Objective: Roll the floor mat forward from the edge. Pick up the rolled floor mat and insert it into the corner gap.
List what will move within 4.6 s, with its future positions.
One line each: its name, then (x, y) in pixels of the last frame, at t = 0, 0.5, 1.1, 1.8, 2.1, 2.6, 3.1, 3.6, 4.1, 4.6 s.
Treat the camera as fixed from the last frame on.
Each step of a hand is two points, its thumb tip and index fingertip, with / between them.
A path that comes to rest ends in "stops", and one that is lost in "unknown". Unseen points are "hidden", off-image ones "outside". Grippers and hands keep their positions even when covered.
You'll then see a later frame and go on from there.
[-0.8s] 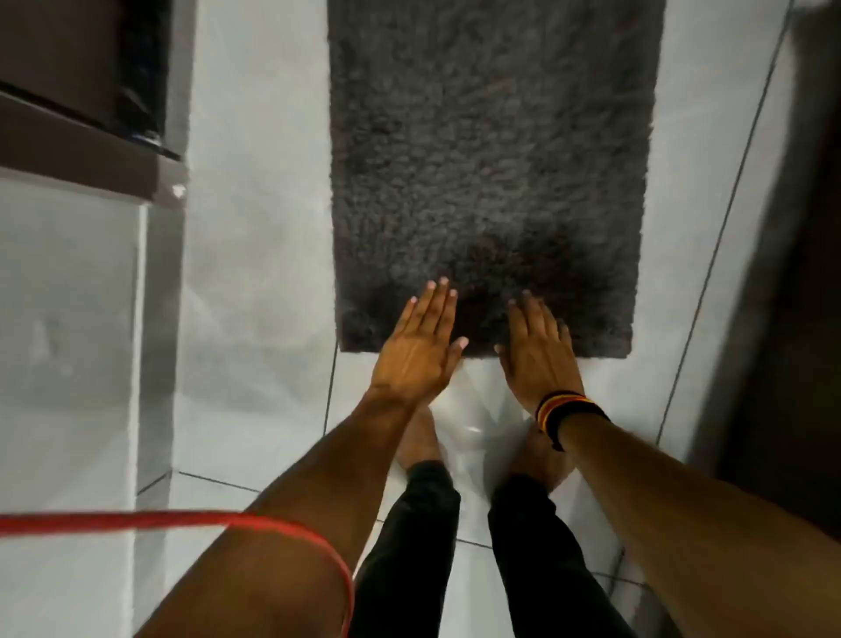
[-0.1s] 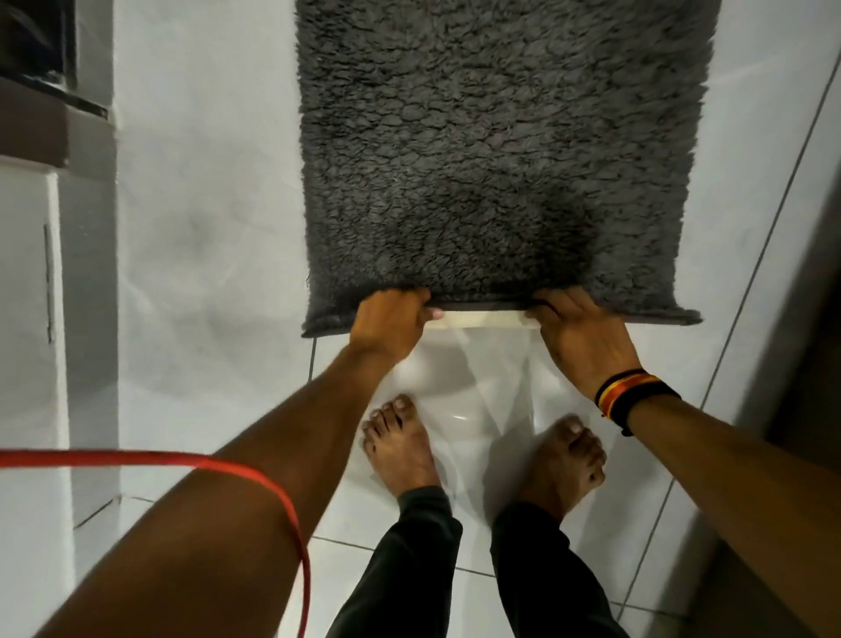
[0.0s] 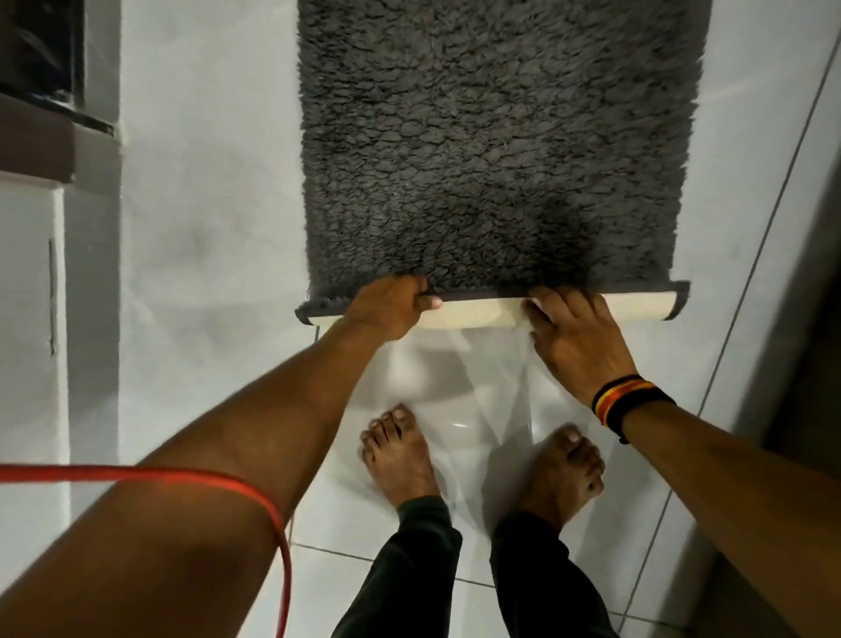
gray shaggy floor mat with cream backing: (497, 160) (496, 158) (498, 95) outside outside outside outside outside outside hidden
left hand: (438, 297)/(417, 302) (436, 299)/(427, 280) (460, 328)/(444, 262) (478, 180)/(461, 101) (489, 80)/(458, 24) outside outside outside outside unknown
right hand: (549, 332)/(542, 305) (550, 291)/(536, 269) (539, 265)/(537, 207) (531, 122)/(567, 54) (585, 151)/(612, 64) outside outside outside outside unknown

